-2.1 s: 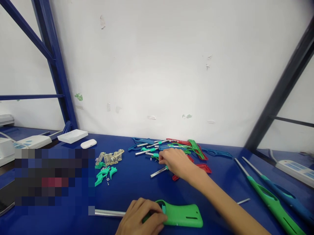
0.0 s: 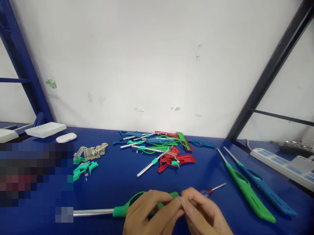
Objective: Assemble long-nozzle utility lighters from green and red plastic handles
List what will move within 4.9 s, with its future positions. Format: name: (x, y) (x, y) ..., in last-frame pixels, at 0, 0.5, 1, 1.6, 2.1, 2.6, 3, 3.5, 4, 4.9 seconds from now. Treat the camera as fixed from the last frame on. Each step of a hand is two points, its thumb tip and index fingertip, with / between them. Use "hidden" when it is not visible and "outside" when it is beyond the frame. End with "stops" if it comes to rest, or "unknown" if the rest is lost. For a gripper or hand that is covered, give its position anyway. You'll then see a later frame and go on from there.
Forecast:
tiny silver screw: hidden hidden hidden hidden (190, 202) (190, 202) (189, 199) (187, 195) (180, 196) hidden

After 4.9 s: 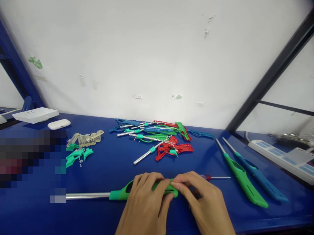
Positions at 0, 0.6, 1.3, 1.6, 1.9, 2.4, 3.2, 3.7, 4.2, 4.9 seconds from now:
small screwdriver with purple and red handle: (211, 178) (211, 178) (211, 178) (211, 178) (211, 178) (201, 172) (196, 168) (193, 170) (189, 174) (189, 171)
right hand: (176, 181)/(174, 187) (176, 182)/(175, 189) (186, 195)/(169, 184) (189, 194)/(170, 184) (199, 186)/(185, 169) (191, 170)/(189, 161) (202, 161)/(204, 144) (193, 168)/(194, 149) (196, 172)/(196, 159) (191, 163)/(198, 162)

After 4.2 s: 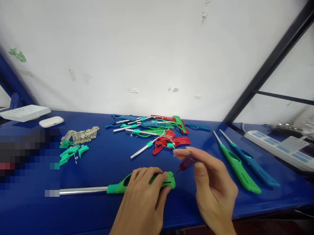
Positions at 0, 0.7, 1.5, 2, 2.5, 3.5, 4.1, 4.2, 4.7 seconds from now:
small screwdriver with purple and red handle: (183, 166) (183, 163) (180, 162) (181, 159) (183, 160) (176, 160) (182, 161) (182, 158) (181, 162)
left hand: (164, 185)/(171, 179) (164, 185)/(171, 179) (164, 184)/(171, 179) (163, 185)/(171, 178) (163, 183)/(171, 177) (171, 166)/(178, 168) (168, 171)/(178, 177) (167, 170)/(178, 176) (165, 175)/(180, 177)
right hand: (191, 164)/(191, 151) (186, 154)/(192, 153) (178, 155)/(179, 152) (180, 148)/(180, 151) (170, 153)/(195, 152) (177, 148)/(174, 147) (188, 146)/(178, 140) (184, 147)/(178, 147) (191, 151)/(178, 144)

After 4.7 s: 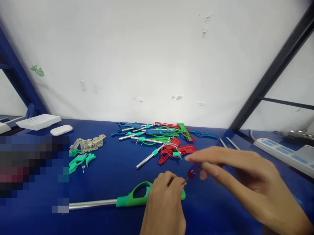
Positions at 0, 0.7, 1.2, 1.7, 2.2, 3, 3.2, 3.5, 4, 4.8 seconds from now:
small screwdriver with purple and red handle: (191, 174) (189, 175) (192, 175) (201, 176) (194, 174) (200, 175) (196, 179) (196, 173) (205, 151) (204, 170)
left hand: (173, 186)/(188, 189) (174, 188)/(188, 187) (175, 186)/(188, 188) (175, 184)/(186, 187) (174, 184)/(186, 186) (180, 192)/(186, 182) (179, 187)/(185, 190) (176, 185)/(185, 188) (181, 185)/(187, 190) (143, 178)/(153, 180)
right hand: (200, 163)/(187, 155) (194, 167)/(194, 165) (192, 166)/(187, 163) (202, 166)/(193, 164) (199, 163)/(186, 157) (190, 155)/(212, 170) (182, 157)/(215, 174) (184, 169)/(192, 167) (205, 145)/(208, 147) (173, 209)/(160, 186)

